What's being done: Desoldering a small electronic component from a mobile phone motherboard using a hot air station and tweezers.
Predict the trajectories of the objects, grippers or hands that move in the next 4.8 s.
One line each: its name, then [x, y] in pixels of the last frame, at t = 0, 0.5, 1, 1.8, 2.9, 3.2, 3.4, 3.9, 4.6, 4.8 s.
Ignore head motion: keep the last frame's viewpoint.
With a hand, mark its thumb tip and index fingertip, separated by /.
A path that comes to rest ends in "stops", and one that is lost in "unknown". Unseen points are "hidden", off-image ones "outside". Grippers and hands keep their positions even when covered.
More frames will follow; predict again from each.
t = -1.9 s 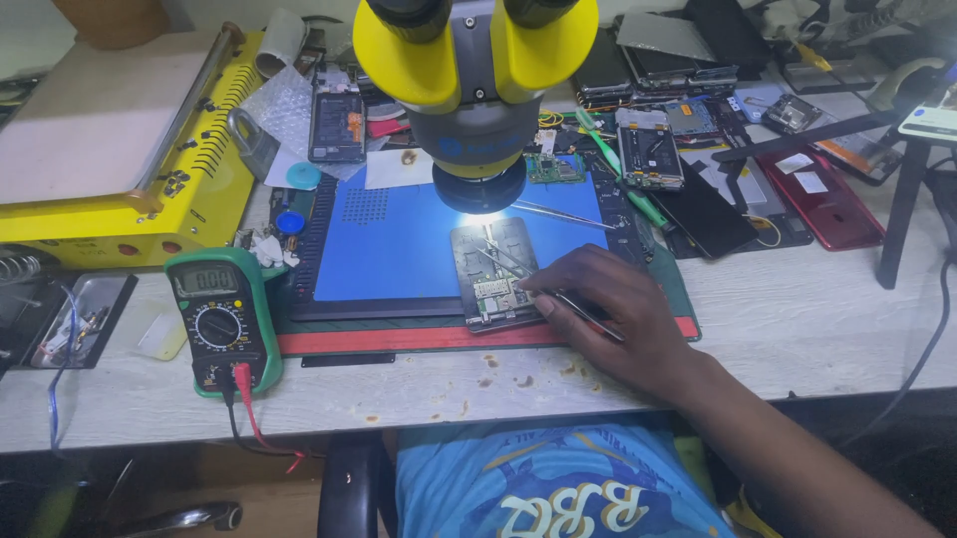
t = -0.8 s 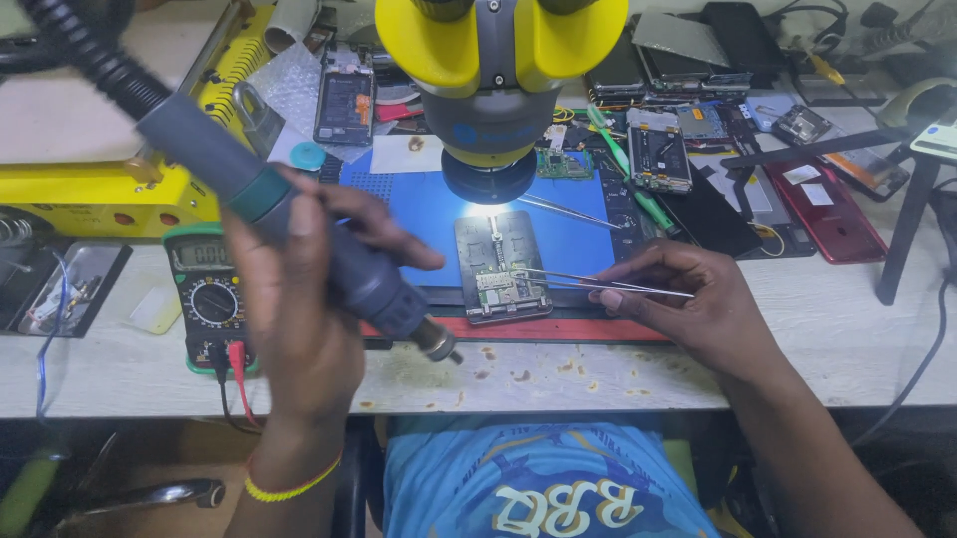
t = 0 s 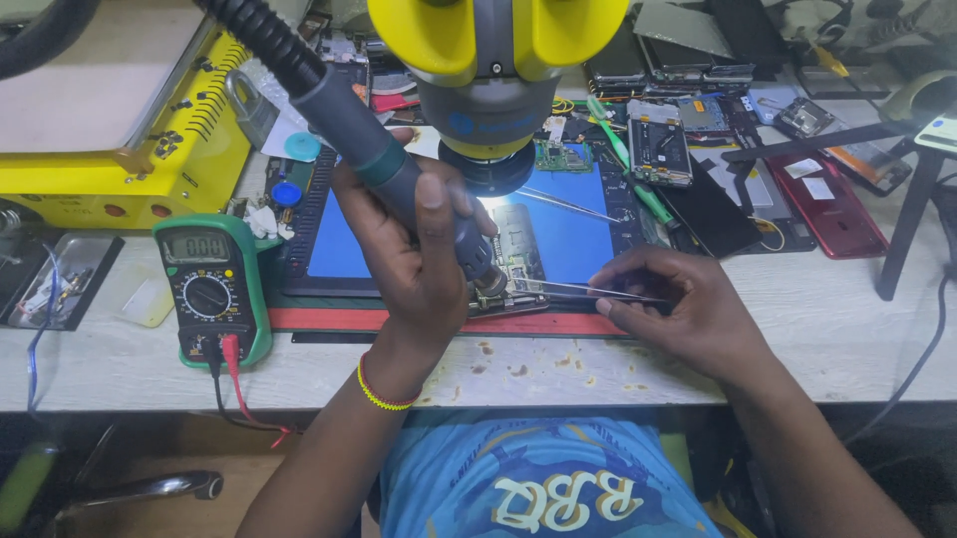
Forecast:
grey hot air gun with black ribbed hose: [396, 182] [411, 201] [407, 204] [408, 210] [412, 210] [414, 211] [416, 211] [423, 209] stops
straight metal tweezers: [595, 291] [583, 293] [581, 290] [572, 296] [578, 285] [574, 279] [579, 278] [591, 283] stops
left hand: [430, 181]/[407, 141] [453, 222]/[421, 170] [447, 218]/[411, 164] [450, 225]/[413, 171] [454, 229]/[420, 179] [455, 229]/[421, 178] [459, 229]/[422, 178] [467, 229]/[429, 180] [482, 229]/[436, 184] [481, 228]/[434, 185]
right hand: [597, 307]/[598, 290] [579, 307]/[574, 286] [579, 301]/[577, 288] [572, 303]/[566, 291] [579, 293]/[580, 287] [579, 289]/[578, 280] [583, 286]/[583, 279] [588, 288]/[590, 283] [587, 286]/[587, 278] [582, 288]/[581, 278]

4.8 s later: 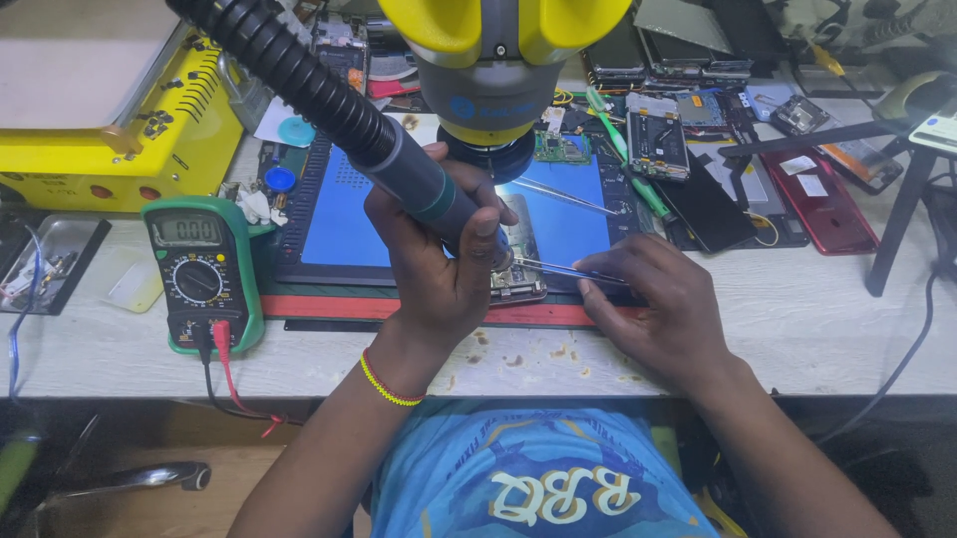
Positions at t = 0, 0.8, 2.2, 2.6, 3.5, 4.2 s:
grey hot air gun with black ribbed hose: [432, 194] [438, 193] [425, 185] [419, 187] [419, 200] [415, 204]
straight metal tweezers: [586, 273] [593, 278] [599, 270] stops
left hand: [485, 214]/[437, 169] [496, 216]/[443, 170] [476, 218]/[434, 157] [468, 220]/[426, 155] [468, 228]/[418, 160] [461, 228]/[414, 164]
right hand: [582, 280]/[581, 270] [594, 278]/[594, 278] [599, 273]/[601, 270] [594, 275]/[595, 271] [591, 273]/[592, 257] [587, 277]/[593, 263]

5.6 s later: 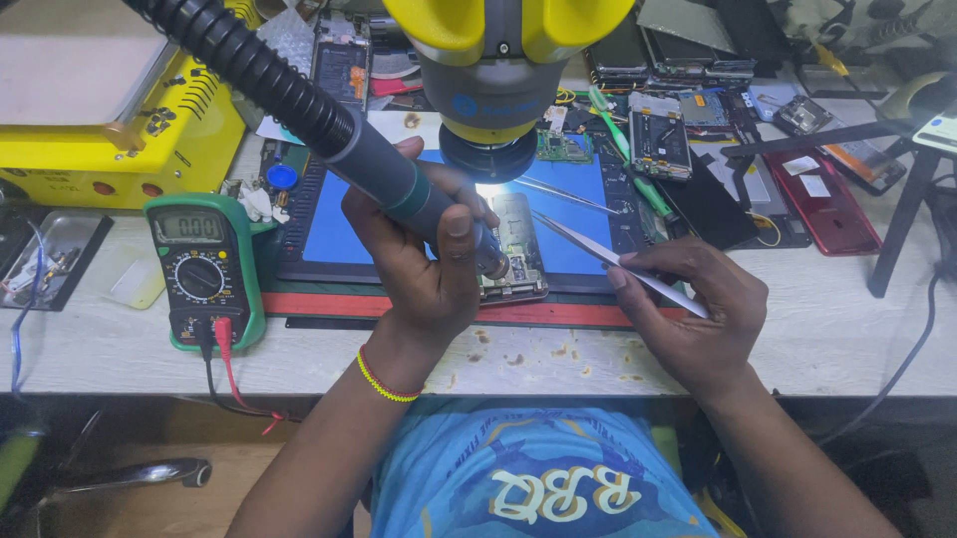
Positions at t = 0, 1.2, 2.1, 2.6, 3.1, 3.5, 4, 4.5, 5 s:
grey hot air gun with black ribbed hose: [410, 193] [428, 191] [439, 184] [439, 183] [429, 185] [432, 186] [427, 187] [430, 192] [408, 191]
straight metal tweezers: [621, 265] [624, 265] [628, 265] [627, 264] [627, 267] [626, 272] [624, 284] [624, 281] [625, 268]
left hand: [455, 212]/[413, 161] [478, 211]/[434, 172] [491, 216]/[449, 166] [491, 221]/[452, 165] [479, 223]/[445, 165] [486, 221]/[448, 167] [482, 223]/[441, 167] [488, 224]/[441, 170] [457, 222]/[412, 163]

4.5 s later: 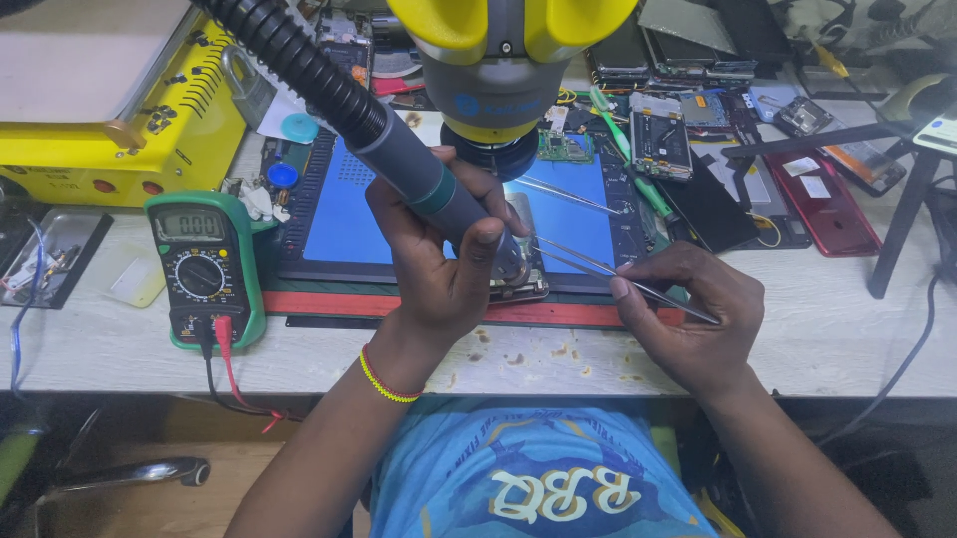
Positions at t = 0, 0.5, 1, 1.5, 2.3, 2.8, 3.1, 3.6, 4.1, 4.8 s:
grey hot air gun with black ribbed hose: [434, 191] [411, 190] [403, 194] [401, 198] [405, 196] [405, 195] [403, 198] [405, 195] stops
straight metal tweezers: [625, 281] [626, 269] [654, 263] [597, 334] [587, 335] [599, 327] [600, 321] [586, 325] stops
left hand: [491, 224]/[444, 169] [460, 221]/[415, 162] [455, 222]/[404, 163] [451, 229]/[405, 166] [454, 228]/[408, 167] [455, 227]/[408, 169] [453, 223]/[406, 166] [456, 223]/[406, 167] [460, 221]/[412, 163] [463, 218]/[408, 166]
right hand: [615, 280]/[628, 275] [618, 273]/[627, 265] [638, 266]/[663, 263] [561, 329]/[571, 319] [552, 331]/[562, 324] [562, 324]/[570, 310] [567, 317]/[573, 302] [557, 323]/[559, 308] [557, 324]/[557, 311] [554, 326]/[547, 313]

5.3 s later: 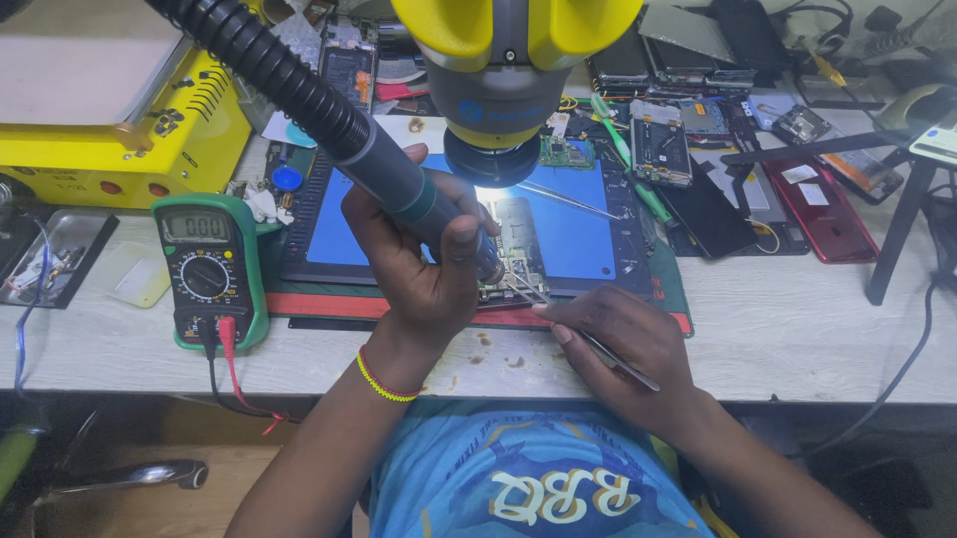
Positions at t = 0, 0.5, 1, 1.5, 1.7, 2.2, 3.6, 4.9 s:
straight metal tweezers: [583, 332] [581, 335] [581, 335] [582, 335] [582, 335] [580, 335] [579, 334] [619, 299]
right hand: [558, 330]/[542, 315] [558, 332]/[538, 315] [559, 333]/[540, 317] [559, 333]/[538, 313] [560, 333]/[538, 315] [561, 334]/[537, 315] [561, 334]/[537, 317] [591, 296]/[579, 267]

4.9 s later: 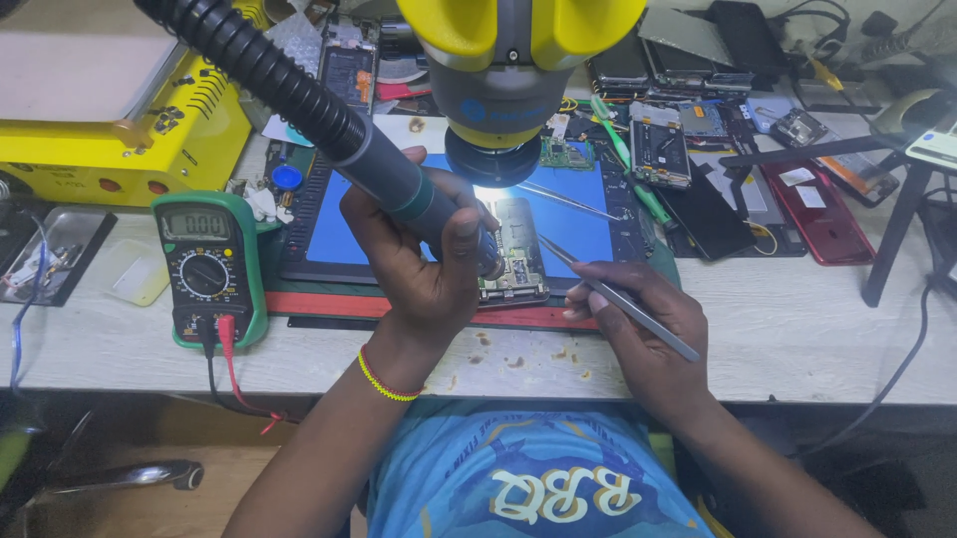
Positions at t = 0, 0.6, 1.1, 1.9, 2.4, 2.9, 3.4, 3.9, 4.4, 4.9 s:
straight metal tweezers: [619, 299] [602, 307] [594, 307] [616, 292] [672, 265] [657, 285] [649, 299] [683, 325] [642, 334] [706, 291]
right hand: [591, 295]/[580, 267] [571, 308]/[585, 293] [565, 311]/[575, 296] [594, 289]/[605, 278] [645, 261]/[653, 257] [625, 285]/[635, 285] [613, 301]/[621, 297] [644, 318]/[648, 324] [613, 337]/[617, 332] [664, 289]/[682, 284]

